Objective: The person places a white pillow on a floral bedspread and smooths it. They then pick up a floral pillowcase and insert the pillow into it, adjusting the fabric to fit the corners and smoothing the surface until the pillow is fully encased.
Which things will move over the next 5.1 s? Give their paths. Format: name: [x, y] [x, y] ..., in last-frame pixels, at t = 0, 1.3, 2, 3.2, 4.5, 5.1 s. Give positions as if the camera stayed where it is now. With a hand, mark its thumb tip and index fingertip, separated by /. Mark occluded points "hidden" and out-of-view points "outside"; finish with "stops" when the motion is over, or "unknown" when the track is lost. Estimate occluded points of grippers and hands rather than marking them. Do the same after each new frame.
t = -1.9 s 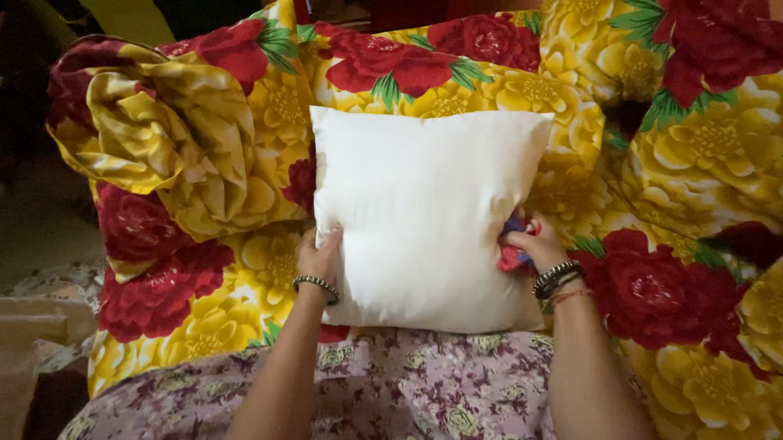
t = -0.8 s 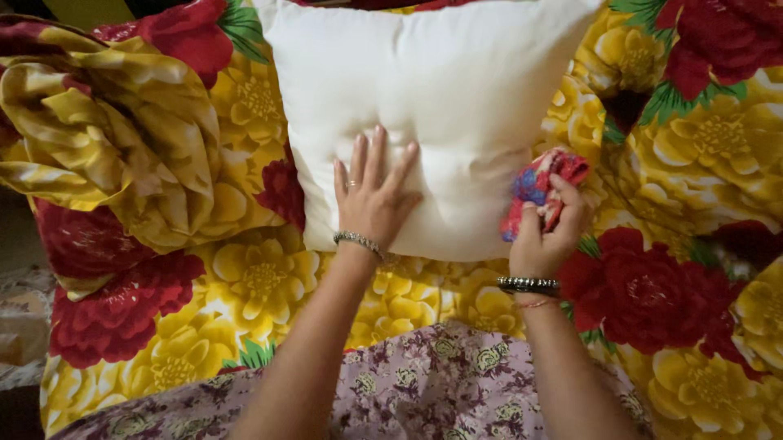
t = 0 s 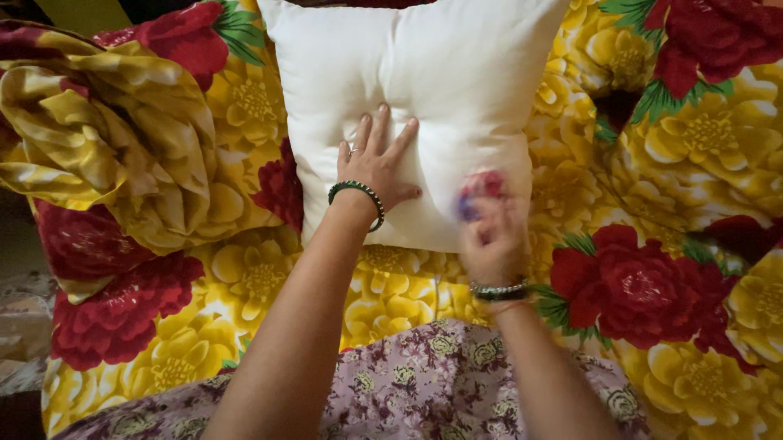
white square pillow: [410, 125] [409, 185] [423, 325] [416, 309] [440, 266] [414, 299]
small red and blue cloth: [481, 196] [551, 223] [495, 306] [535, 321] [374, 374] [527, 336]
left hand: [415, 198]/[414, 120] [315, 214]/[319, 204] [345, 279]/[323, 247] [355, 299]/[309, 273] [311, 251]/[314, 243] [310, 267]/[308, 251]
right hand: [478, 226]/[474, 206] [554, 203]/[549, 211] [492, 291]/[515, 259] [533, 319]/[540, 284] [400, 402]/[382, 399] [553, 348]/[532, 344]

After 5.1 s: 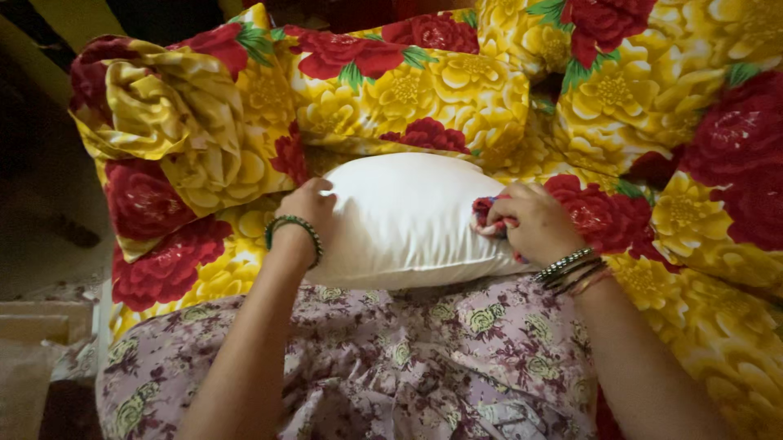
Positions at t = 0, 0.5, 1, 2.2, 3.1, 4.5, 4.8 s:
white square pillow: [410, 220] [412, 228] [432, 204] [419, 219] [415, 237] [412, 249] [408, 245]
small red and blue cloth: [491, 216] [481, 211] [417, 201] [503, 210] [458, 158] [433, 178] [451, 170]
left hand: [331, 199]/[326, 191] [369, 285]/[385, 255] [358, 218]/[363, 209] [350, 234]/[335, 236] [385, 194]/[378, 184] [385, 220]/[371, 196] [385, 219]/[363, 196]
right hand: [509, 221]/[495, 221] [489, 213]/[484, 214] [436, 214]/[419, 209] [518, 203]/[492, 199] [464, 169]/[453, 160] [431, 188]/[429, 189] [451, 184]/[449, 180]

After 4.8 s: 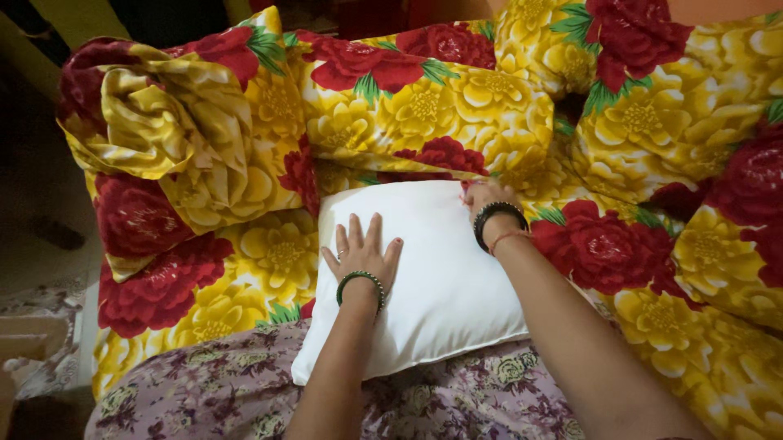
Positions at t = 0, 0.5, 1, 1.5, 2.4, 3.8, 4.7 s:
small red and blue cloth: [469, 189] [401, 184] [504, 178] [473, 193] [547, 213] [510, 85] [494, 94]
yellow and red floral pillowcase: [157, 125] [157, 125] [157, 125] [157, 125] [157, 125] [157, 125] [374, 175]
left hand: [397, 243]/[374, 216] [385, 225]/[367, 200] [378, 228]/[361, 204] [374, 233]/[358, 208] [370, 234]/[354, 211] [290, 168]/[274, 138] [360, 157]/[338, 116]
right hand: [468, 205]/[466, 200] [405, 204]/[402, 201] [492, 192]/[498, 180] [468, 200]/[472, 196] [536, 223]/[537, 215] [485, 128]/[474, 100] [396, 150]/[396, 141]

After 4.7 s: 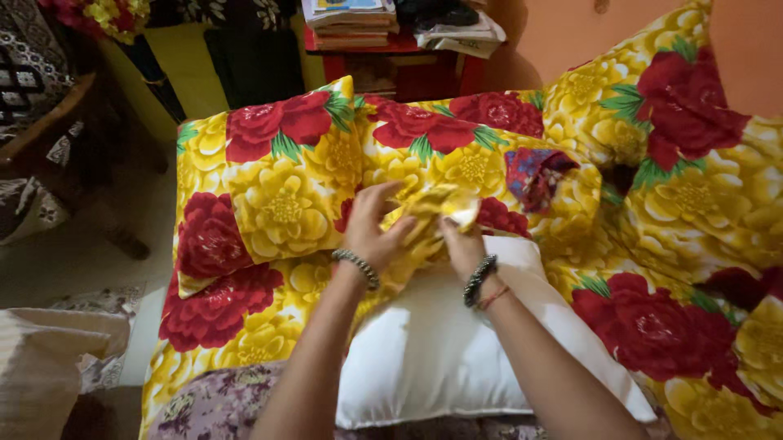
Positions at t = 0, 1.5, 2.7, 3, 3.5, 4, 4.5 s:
yellow and red floral pillowcase: [418, 235] [446, 296] [462, 310] [461, 308] [463, 313] [456, 306] [460, 300]
left hand: [412, 221]/[397, 185] [432, 293]/[419, 257] [423, 293]/[413, 266] [419, 296]/[407, 278] [422, 294]/[411, 268] [419, 292]/[404, 264] [344, 277]/[344, 268]
right hand: [441, 215]/[441, 207] [405, 292]/[404, 263] [492, 242]/[501, 223] [414, 283]/[414, 265] [457, 256]/[461, 238] [516, 267]/[522, 258] [462, 237]/[465, 210]

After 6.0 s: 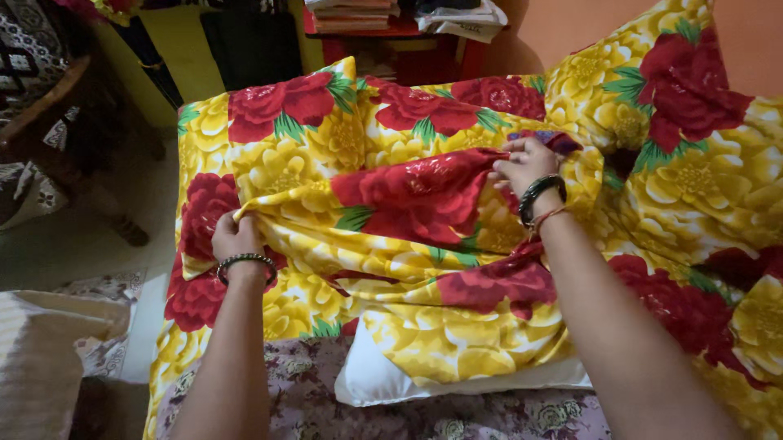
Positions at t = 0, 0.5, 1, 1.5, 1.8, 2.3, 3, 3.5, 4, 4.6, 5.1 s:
yellow and red floral pillowcase: [422, 259] [424, 254] [381, 225] [380, 229] [390, 234] [404, 238] [415, 239] [418, 241] [429, 242] [425, 239] [417, 243]
left hand: [248, 213]/[249, 209] [254, 202]/[262, 188] [329, 216]/[325, 197] [407, 275]/[390, 262] [421, 281]/[422, 273] [456, 276]/[428, 260] [481, 281]/[469, 272] [458, 227]/[444, 225] [439, 223]/[437, 216] [381, 199]/[381, 196] [459, 264]/[433, 255]
right hand: [497, 161]/[505, 146] [469, 140]/[458, 132] [445, 210]/[439, 201] [485, 220]/[480, 208] [512, 228]/[512, 216] [518, 253]/[513, 253] [537, 259]/[532, 266] [529, 258]/[534, 253] [544, 240]/[549, 226] [511, 266]/[514, 265] [490, 255]/[497, 247]

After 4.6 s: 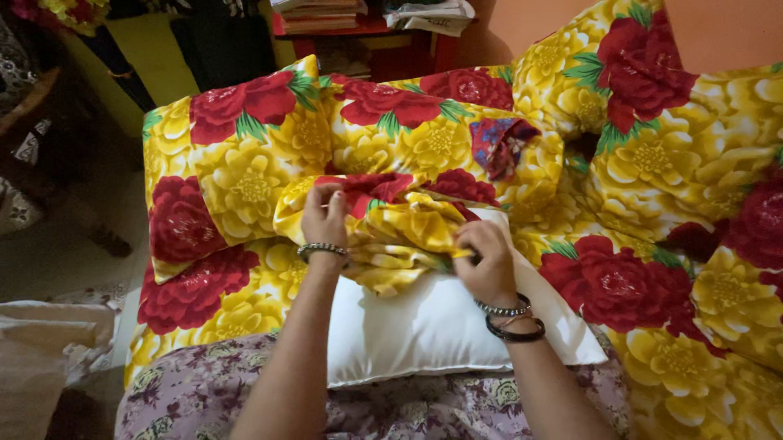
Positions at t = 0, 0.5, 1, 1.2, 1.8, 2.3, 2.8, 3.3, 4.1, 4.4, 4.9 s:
yellow and red floral pillowcase: [382, 227] [373, 232] [380, 233] [381, 230] [383, 233] [390, 232] [408, 228] [409, 215] [393, 214] [391, 217] [399, 220]
left hand: [339, 192]/[339, 190] [418, 250]/[394, 244] [375, 206]/[382, 210] [391, 202]/[389, 194] [394, 214]/[394, 214] [367, 197]/[369, 201] [409, 284]/[398, 229] [302, 208]/[297, 194] [318, 196]/[303, 184] [349, 212]/[354, 186] [434, 257]/[436, 228]
right hand: [462, 247]/[464, 245] [438, 237]/[444, 228] [428, 249]/[426, 243] [436, 245]/[423, 237] [427, 249]/[427, 239] [484, 210]/[488, 206] [546, 226]/[557, 222] [544, 224]/[551, 228] [528, 231]/[537, 224] [403, 265]/[410, 266] [458, 216]/[432, 212]

